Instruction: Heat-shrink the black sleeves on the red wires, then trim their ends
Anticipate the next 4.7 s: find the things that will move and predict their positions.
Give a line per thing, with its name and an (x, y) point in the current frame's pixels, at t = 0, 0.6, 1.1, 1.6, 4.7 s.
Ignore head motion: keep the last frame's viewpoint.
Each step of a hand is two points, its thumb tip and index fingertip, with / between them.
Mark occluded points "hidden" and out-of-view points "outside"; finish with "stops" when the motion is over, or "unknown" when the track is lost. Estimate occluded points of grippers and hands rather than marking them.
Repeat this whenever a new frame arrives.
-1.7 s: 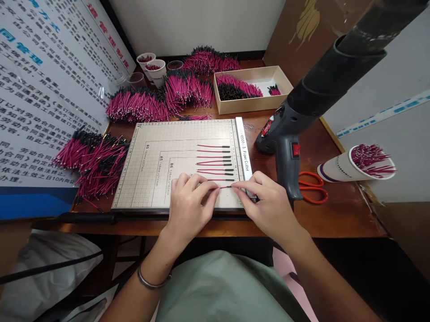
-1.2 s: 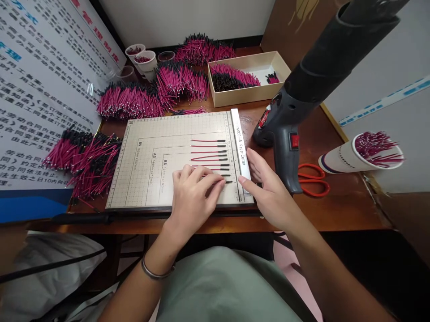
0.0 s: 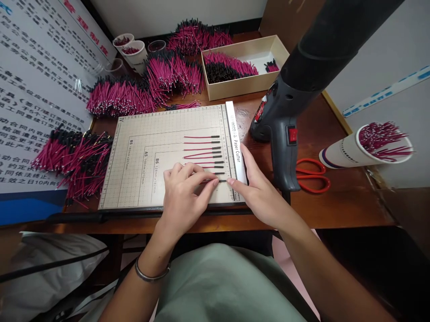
left hand: (213, 177)/(215, 181) (216, 178)/(215, 182) (214, 179)/(215, 182) (207, 176)/(207, 177) (209, 150)/(211, 157)

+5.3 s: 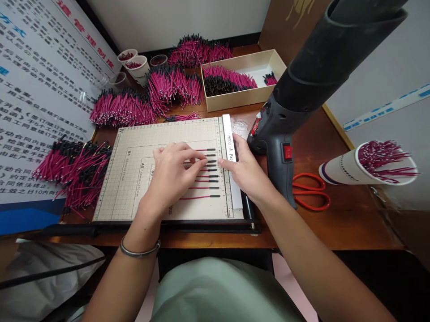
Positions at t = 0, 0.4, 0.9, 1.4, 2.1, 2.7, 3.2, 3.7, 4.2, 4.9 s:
black heat gun: (299, 89) (299, 89) (299, 89) (299, 89) (299, 89) (299, 89) (299, 89) (299, 89) (299, 89) (308, 85)
left hand: (203, 160)/(207, 165) (205, 158)/(208, 162) (206, 158)/(207, 163) (203, 152)/(207, 155) (205, 153)/(207, 159) (204, 146)/(207, 149) (206, 146)/(208, 152) (206, 146)/(208, 152) (206, 145)/(208, 147) (173, 167)/(174, 181)
right hand: (218, 160)/(225, 132) (217, 159)/(224, 131) (217, 159)/(225, 132) (217, 152)/(224, 126) (216, 152)/(223, 127) (216, 147)/(222, 124) (216, 147)/(222, 125) (216, 147)/(221, 126) (220, 146)/(226, 126) (271, 173)/(286, 140)

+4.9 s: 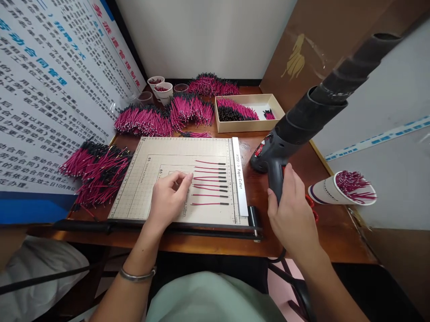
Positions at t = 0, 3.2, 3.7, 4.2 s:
black heat gun: (298, 125) hidden hidden (378, 138)
left hand: (192, 175)/(189, 187) (186, 178)/(183, 193) stops

